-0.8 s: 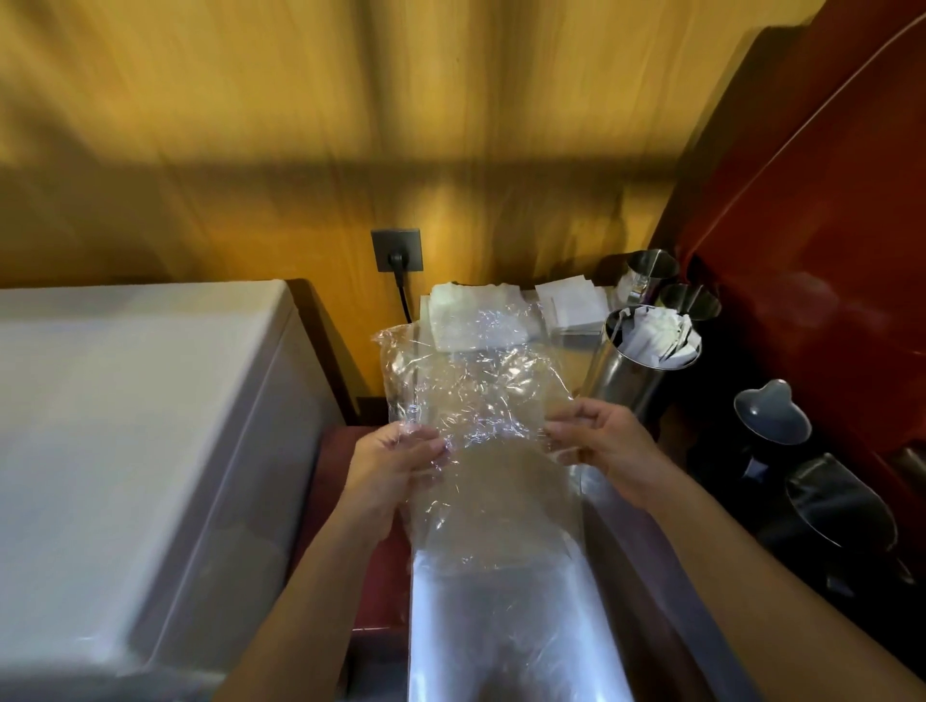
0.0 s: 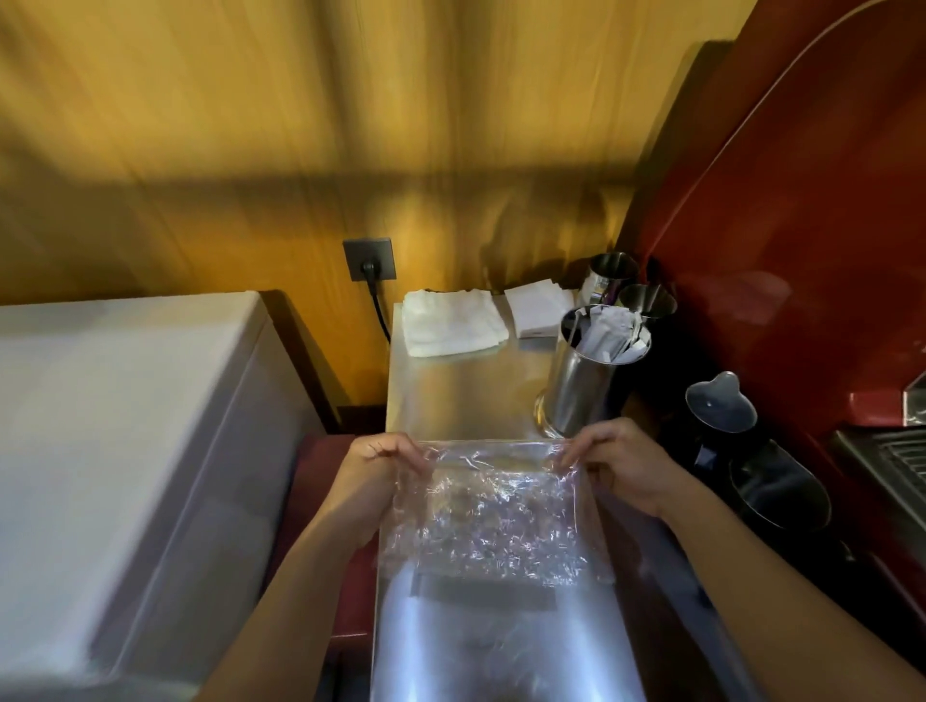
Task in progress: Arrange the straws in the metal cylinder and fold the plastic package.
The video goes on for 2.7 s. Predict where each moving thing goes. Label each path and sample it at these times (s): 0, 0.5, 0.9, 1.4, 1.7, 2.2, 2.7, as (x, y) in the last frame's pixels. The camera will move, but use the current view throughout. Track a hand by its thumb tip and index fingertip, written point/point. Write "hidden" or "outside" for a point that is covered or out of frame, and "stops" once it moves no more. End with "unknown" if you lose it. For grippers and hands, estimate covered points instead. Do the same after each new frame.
clear plastic package: (496, 514) (544, 546) (514, 559) (492, 497) (496, 480) (466, 438) (462, 436)
left hand: (400, 475)/(428, 474) (441, 436)/(437, 440) (527, 485)/(530, 486) (463, 446)/(461, 453) (457, 485)/(445, 479) (423, 424)/(412, 422) (422, 412)/(411, 408)
right hand: (571, 464)/(559, 463) (601, 468)/(592, 481) (537, 433)/(519, 409) (521, 469)/(535, 461) (528, 451)/(539, 443) (493, 417)/(503, 412) (497, 403)/(502, 397)

